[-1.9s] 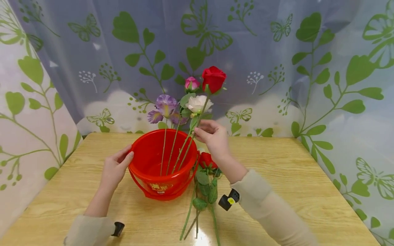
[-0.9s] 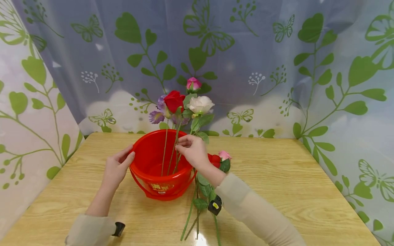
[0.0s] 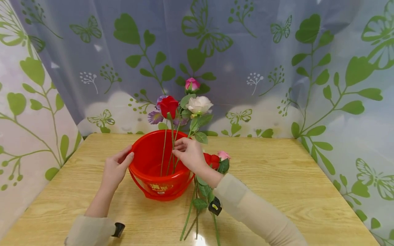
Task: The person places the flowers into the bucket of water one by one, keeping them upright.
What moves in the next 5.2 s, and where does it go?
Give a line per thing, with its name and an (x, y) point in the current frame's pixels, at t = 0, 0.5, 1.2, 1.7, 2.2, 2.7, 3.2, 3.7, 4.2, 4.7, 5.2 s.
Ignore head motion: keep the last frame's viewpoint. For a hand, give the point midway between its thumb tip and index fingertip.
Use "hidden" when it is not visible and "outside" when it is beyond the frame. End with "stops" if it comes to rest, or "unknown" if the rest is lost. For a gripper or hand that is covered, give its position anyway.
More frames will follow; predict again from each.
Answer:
small red rose: (172, 130) (183, 130) stops
right hand: (174, 148) (176, 146) (194, 151) (210, 161) (220, 171) (219, 187) (210, 212) (204, 213) (201, 209) (201, 204) (214, 205)

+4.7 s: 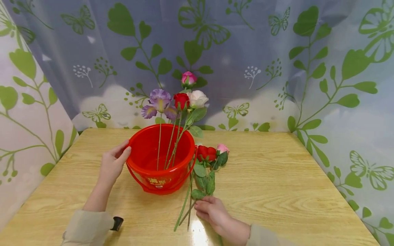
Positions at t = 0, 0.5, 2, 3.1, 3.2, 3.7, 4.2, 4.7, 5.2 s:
large open red rose: (207, 180) (208, 181) (212, 177) (222, 131) (219, 125) (205, 99) (190, 85) (176, 104) (165, 113)
right hand: (198, 198) (212, 198) (218, 197) (221, 166) (219, 162) (203, 141) (185, 126) (173, 135) (171, 144)

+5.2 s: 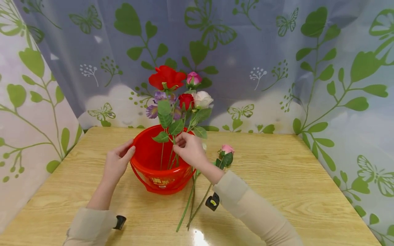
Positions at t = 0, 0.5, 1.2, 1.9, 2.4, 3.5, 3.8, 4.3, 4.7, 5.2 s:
large open red rose: (169, 113) (170, 116) (159, 130) stops
light pink rose: (217, 171) (217, 171) (217, 171) (217, 171) (217, 171) (216, 172) (216, 172) (224, 166) (232, 156) (237, 144)
right hand: (175, 144) (175, 146) (179, 148) (207, 154) (217, 165) (213, 173) (213, 173) (220, 168) (226, 161) (230, 152)

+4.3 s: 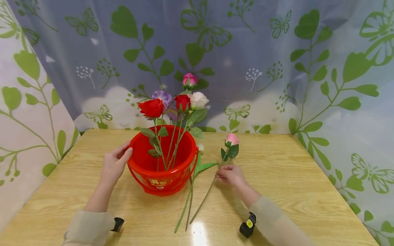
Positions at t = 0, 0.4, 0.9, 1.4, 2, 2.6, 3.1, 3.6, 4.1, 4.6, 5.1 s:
light pink rose: (222, 166) (229, 156) (234, 144) (242, 122) (226, 104) (191, 118) (179, 126) (173, 127) (170, 125) stops
right hand: (217, 168) (223, 161) (227, 153) (231, 132) (213, 119) (188, 135) (179, 142) (177, 143) (193, 146) (203, 158) (202, 169)

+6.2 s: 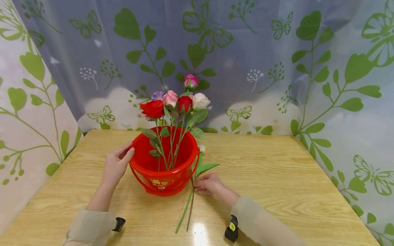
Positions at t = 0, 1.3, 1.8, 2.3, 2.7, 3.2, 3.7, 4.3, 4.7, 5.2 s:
white tulip: (195, 178) (203, 172) (212, 160) (218, 146) (220, 130) (221, 111) (215, 103) (195, 118) (189, 125) (187, 126)
right hand: (195, 179) (201, 174) (209, 165) (214, 155) (214, 145) (211, 128) (203, 122) (190, 140) (186, 146) (185, 147)

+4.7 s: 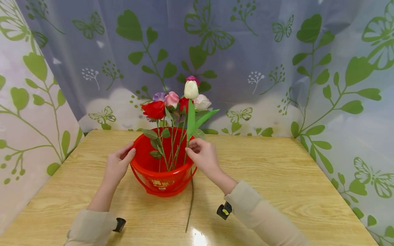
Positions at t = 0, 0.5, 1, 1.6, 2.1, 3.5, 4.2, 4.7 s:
peach rose with brown stem: (192, 180) (192, 180) (192, 180) (192, 180) (192, 180) (191, 181) (198, 177) (211, 166)
right hand: (187, 147) (186, 148) (191, 147) (205, 156) (200, 169) (192, 179) (199, 179) (211, 171)

